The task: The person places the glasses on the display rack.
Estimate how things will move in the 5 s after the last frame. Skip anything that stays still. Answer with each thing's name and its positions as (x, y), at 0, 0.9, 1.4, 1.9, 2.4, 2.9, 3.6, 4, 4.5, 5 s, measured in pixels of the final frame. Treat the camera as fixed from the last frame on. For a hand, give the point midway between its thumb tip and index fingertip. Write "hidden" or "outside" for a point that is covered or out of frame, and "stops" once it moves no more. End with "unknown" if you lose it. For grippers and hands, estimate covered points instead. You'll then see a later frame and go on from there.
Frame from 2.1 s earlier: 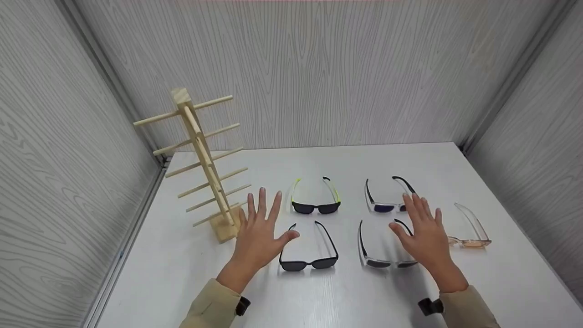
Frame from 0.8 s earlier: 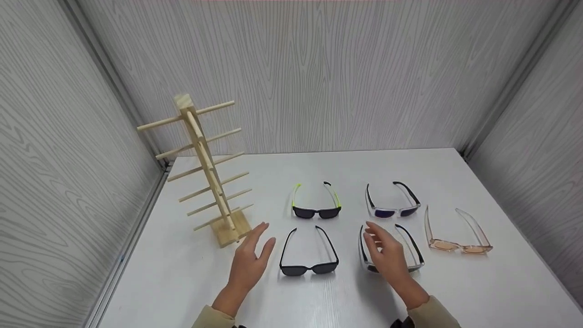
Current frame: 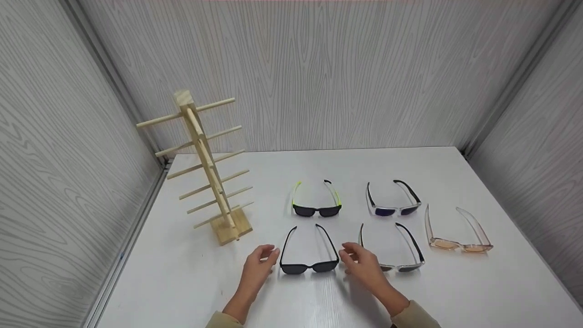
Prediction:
black sunglasses: (310, 267) (310, 266) (309, 267) (305, 263) (296, 257) (286, 256) (268, 260) (254, 258) (246, 253) (238, 244)
left hand: (273, 243) (281, 254) (281, 256) (275, 254) (266, 250) (255, 251) (236, 258) (223, 257) (214, 253) (204, 245)
right hand: (336, 244) (330, 251) (329, 250) (324, 244) (315, 236) (304, 234) (286, 234) (271, 231) (264, 225) (253, 216)

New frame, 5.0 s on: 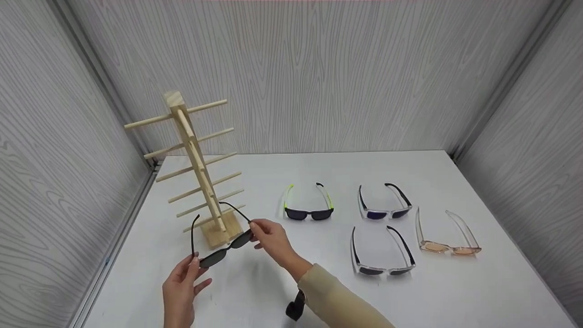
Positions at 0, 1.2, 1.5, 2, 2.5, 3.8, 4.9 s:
left hand: (193, 249) (194, 238) (196, 238) (194, 237) (190, 241) (208, 257) (234, 253)
right hand: (244, 220) (245, 216) (246, 217) (245, 218) (251, 219) (285, 228) (315, 224)

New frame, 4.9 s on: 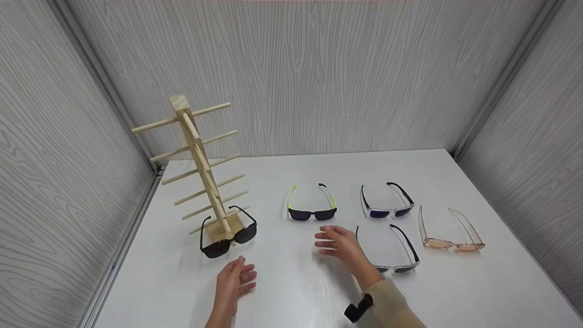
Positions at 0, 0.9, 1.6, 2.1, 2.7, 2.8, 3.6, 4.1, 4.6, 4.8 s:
left hand: (239, 254) (267, 247) (302, 242) (325, 238) (351, 248) (353, 250) (359, 254) (359, 252) stops
right hand: (319, 224) (372, 221) (410, 225) (430, 233) (425, 245) (423, 246) (414, 253) (410, 253) stops

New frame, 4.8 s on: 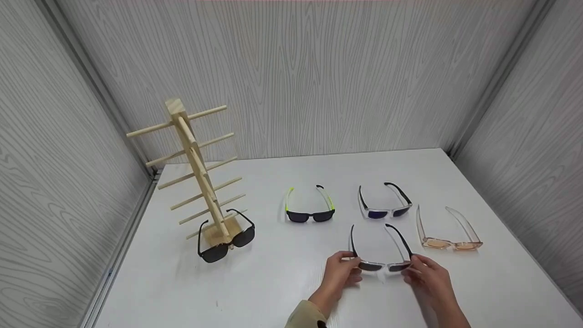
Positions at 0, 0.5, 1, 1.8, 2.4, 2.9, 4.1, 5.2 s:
clear-framed sunglasses with gray lenses: (385, 265) (380, 262) (374, 261) (361, 263) (351, 263) (340, 262) (318, 259) (292, 252)
left hand: (353, 252) (349, 249) (341, 247) (328, 251) (318, 251) (307, 252) (284, 251) (257, 251)
right hand: (408, 251) (401, 247) (392, 244) (380, 245) (370, 246) (359, 244) (334, 236) (307, 227)

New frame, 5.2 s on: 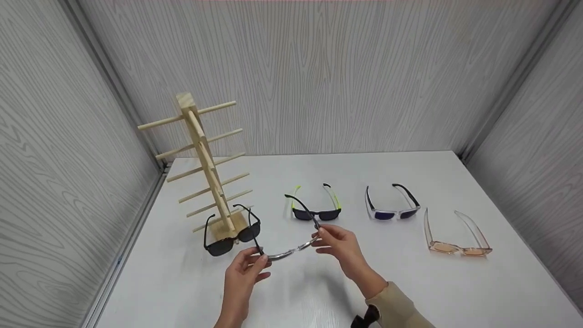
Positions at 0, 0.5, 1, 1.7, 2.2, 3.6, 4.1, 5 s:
clear-framed sunglasses with gray lenses: (296, 250) (281, 245) (266, 240) (247, 234) (241, 229) (232, 226) stops
left hand: (261, 246) (245, 245) (230, 240) (211, 233) (205, 227) (200, 225) (197, 228) (211, 245)
right hand: (313, 225) (297, 220) (283, 213) (265, 207) (259, 202) (251, 202) (257, 205) (273, 222)

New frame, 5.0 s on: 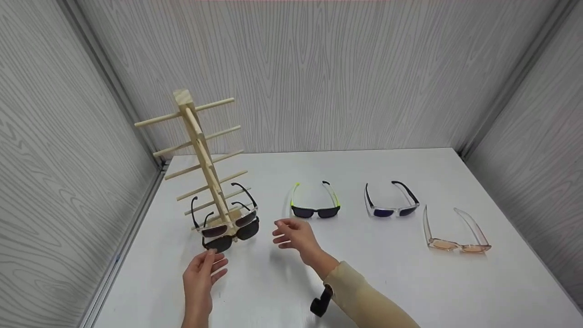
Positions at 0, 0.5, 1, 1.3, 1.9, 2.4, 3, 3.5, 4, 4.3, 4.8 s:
left hand: (210, 243) (225, 247) (241, 250) (247, 252) (262, 247) (273, 244) (283, 234) (287, 224) (289, 214) (289, 207) (289, 200)
right hand: (272, 219) (282, 228) (293, 235) (301, 237) (315, 234) (325, 230) (335, 224) (338, 217) (341, 209) (340, 205) (338, 202)

